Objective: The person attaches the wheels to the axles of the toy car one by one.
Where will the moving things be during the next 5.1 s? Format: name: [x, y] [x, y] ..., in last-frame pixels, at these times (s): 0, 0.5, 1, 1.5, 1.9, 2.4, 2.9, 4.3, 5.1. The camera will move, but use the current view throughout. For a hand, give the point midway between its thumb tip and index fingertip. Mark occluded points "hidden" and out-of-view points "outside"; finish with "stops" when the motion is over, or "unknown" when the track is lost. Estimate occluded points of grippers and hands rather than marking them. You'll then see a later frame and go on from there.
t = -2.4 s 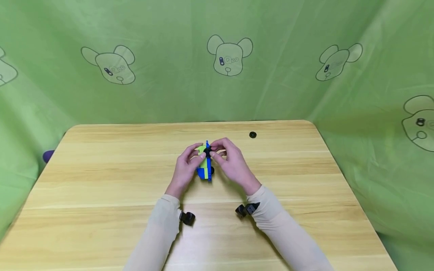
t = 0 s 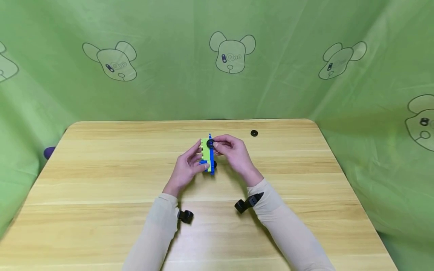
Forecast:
black toy wheel: [254, 133] [254, 133] [254, 133] [254, 133] [254, 133] [255, 133] [255, 135] [248, 143] [237, 151]
right hand: [224, 142] [239, 143] [267, 136] [265, 133] [264, 132] [263, 133] [264, 134] [257, 142] [247, 151]

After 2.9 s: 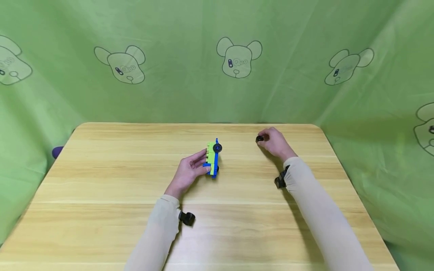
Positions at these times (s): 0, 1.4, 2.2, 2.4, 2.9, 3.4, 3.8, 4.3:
black toy wheel: [260, 139] [253, 147] [243, 154] [240, 156] [232, 161] [226, 165] [220, 168] [215, 168]
right hand: [269, 138] [262, 146] [252, 154] [249, 156] [241, 161] [235, 164] [229, 168] [225, 168]

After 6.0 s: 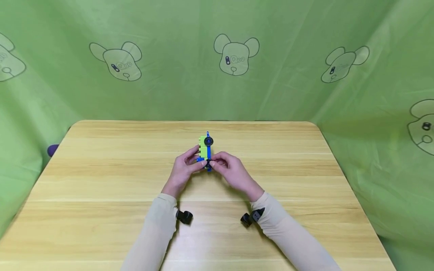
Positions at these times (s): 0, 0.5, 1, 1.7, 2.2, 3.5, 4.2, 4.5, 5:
green and blue toy car: [205, 152] [206, 153] [207, 153] [208, 153] [210, 157] [212, 164] [213, 156] stops
black toy wheel: [208, 141] [209, 142] [210, 143] [212, 143] [216, 146] [220, 157] [223, 154] [223, 158] [222, 160]
black toy wheel: [208, 164] [209, 165] [210, 166] [210, 165] [210, 168] [209, 178] [206, 167] [203, 165] [201, 163]
left hand: [213, 154] [214, 154] [215, 155] [214, 154] [216, 156] [219, 162] [213, 156] [213, 153] [212, 150]
right hand: [221, 161] [221, 162] [222, 163] [223, 163] [226, 156] [229, 150] [234, 147] [235, 146] [234, 149]

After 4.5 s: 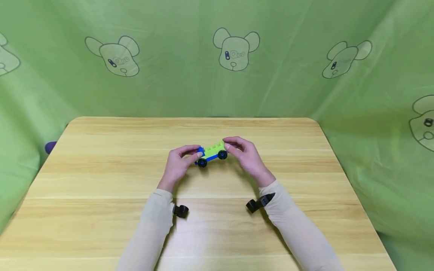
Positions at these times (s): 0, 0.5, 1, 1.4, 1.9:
green and blue toy car: [212, 152] [211, 151] [211, 145] [211, 139] [211, 132]
black toy wheel: [222, 155] [222, 157] [221, 152] [221, 147] [220, 140]
black toy wheel: [202, 163] [200, 160] [201, 153] [201, 147] [201, 140]
left hand: [212, 150] [211, 147] [210, 142] [209, 138] [210, 131]
right hand: [235, 143] [234, 146] [234, 142] [234, 138] [233, 132]

